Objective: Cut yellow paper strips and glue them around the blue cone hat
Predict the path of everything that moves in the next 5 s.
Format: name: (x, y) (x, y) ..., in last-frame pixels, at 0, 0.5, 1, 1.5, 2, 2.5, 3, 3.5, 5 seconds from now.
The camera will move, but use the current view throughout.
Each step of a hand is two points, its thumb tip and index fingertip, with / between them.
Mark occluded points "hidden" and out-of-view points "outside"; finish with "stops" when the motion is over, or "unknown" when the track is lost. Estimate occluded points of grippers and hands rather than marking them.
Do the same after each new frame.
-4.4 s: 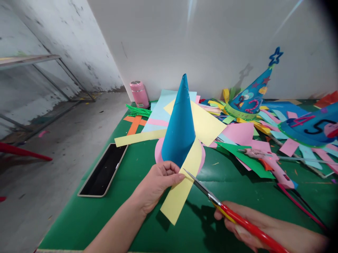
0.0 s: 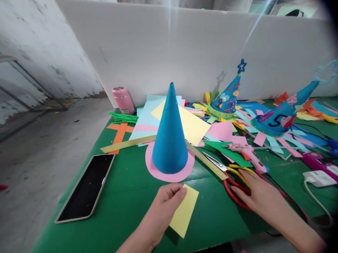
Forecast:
long yellow paper strip: (193, 150) (193, 150) (193, 150) (193, 150) (191, 150) (188, 140) (185, 121) (189, 155) (193, 157)
small yellow paper piece: (184, 212) (195, 205) (211, 132) hidden hidden hidden hidden hidden hidden
left hand: (190, 188)/(188, 202) (200, 185)/(200, 199) (217, 184)/(222, 170) (173, 176)/(174, 172) (117, 149)/(114, 154) (125, 149)/(129, 140) (131, 148)/(137, 144) (155, 195)/(163, 181) (173, 184)/(180, 178)
right hand: (234, 185)/(237, 171) (208, 181)/(206, 174) (216, 129)/(216, 132) (205, 145)/(206, 139) (209, 168)/(206, 158) (207, 160)/(202, 152) (206, 155)/(201, 153) (197, 177)/(188, 171) (193, 182)/(188, 177)

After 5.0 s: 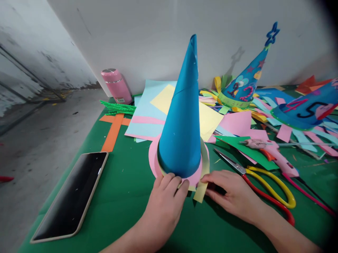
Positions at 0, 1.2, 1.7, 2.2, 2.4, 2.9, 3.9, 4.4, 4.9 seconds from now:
long yellow paper strip: (205, 156) (210, 147) (209, 146) (209, 147) (210, 142) (160, 166) stops
pink hot glue gun: (271, 152) (271, 152) (267, 158) (261, 169) (258, 175) (238, 194) stops
left hand: (181, 192)/(189, 183) (179, 193)/(187, 185) (179, 192)/(185, 187) (178, 195)/(184, 189) (177, 198)/(183, 191) (179, 199)/(184, 191) (177, 200)/(184, 191) stops
right hand: (206, 189)/(199, 183) (282, 165)/(288, 160) unknown

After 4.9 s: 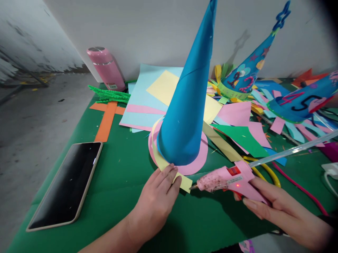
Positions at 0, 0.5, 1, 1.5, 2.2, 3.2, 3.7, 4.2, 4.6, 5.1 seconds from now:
right hand: (246, 198)/(230, 175) (243, 196)/(230, 173) (244, 192)/(230, 173) (246, 197)/(230, 175) (246, 199)/(230, 176) (245, 198)/(230, 177) (243, 196)/(229, 176) (242, 194)/(229, 175) (243, 200)/(229, 179) (244, 200)/(230, 175)

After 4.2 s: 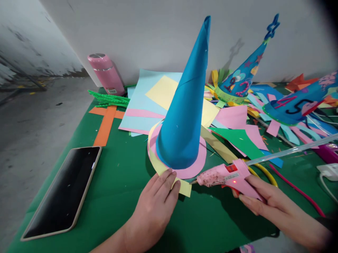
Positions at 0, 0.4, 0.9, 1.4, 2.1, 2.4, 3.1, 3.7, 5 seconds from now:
pink hot glue gun: (230, 178) (230, 184) (230, 181) (230, 183) (229, 178) (230, 178) (230, 177) (230, 179) (230, 185)
right hand: (241, 197)/(227, 178) (241, 203)/(228, 182) (243, 203)/(228, 179) (241, 204)/(226, 183) (239, 195)/(224, 179) (241, 198)/(225, 177) (241, 196)/(227, 178) (242, 200)/(227, 180) (240, 207)/(225, 182)

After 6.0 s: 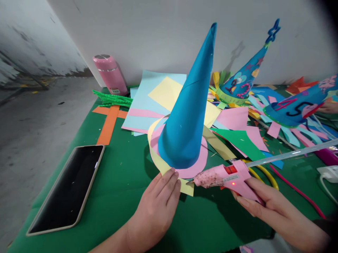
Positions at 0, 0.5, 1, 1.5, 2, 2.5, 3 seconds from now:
pink hot glue gun: (229, 179) (228, 177) (232, 186) (236, 185) (231, 180) (234, 183) (230, 180)
right hand: (239, 200)/(226, 176) (239, 196)/(226, 179) (241, 208)/(227, 181) (246, 205)/(231, 187) (240, 201)/(226, 177) (244, 203)/(230, 185) (239, 201)/(226, 184)

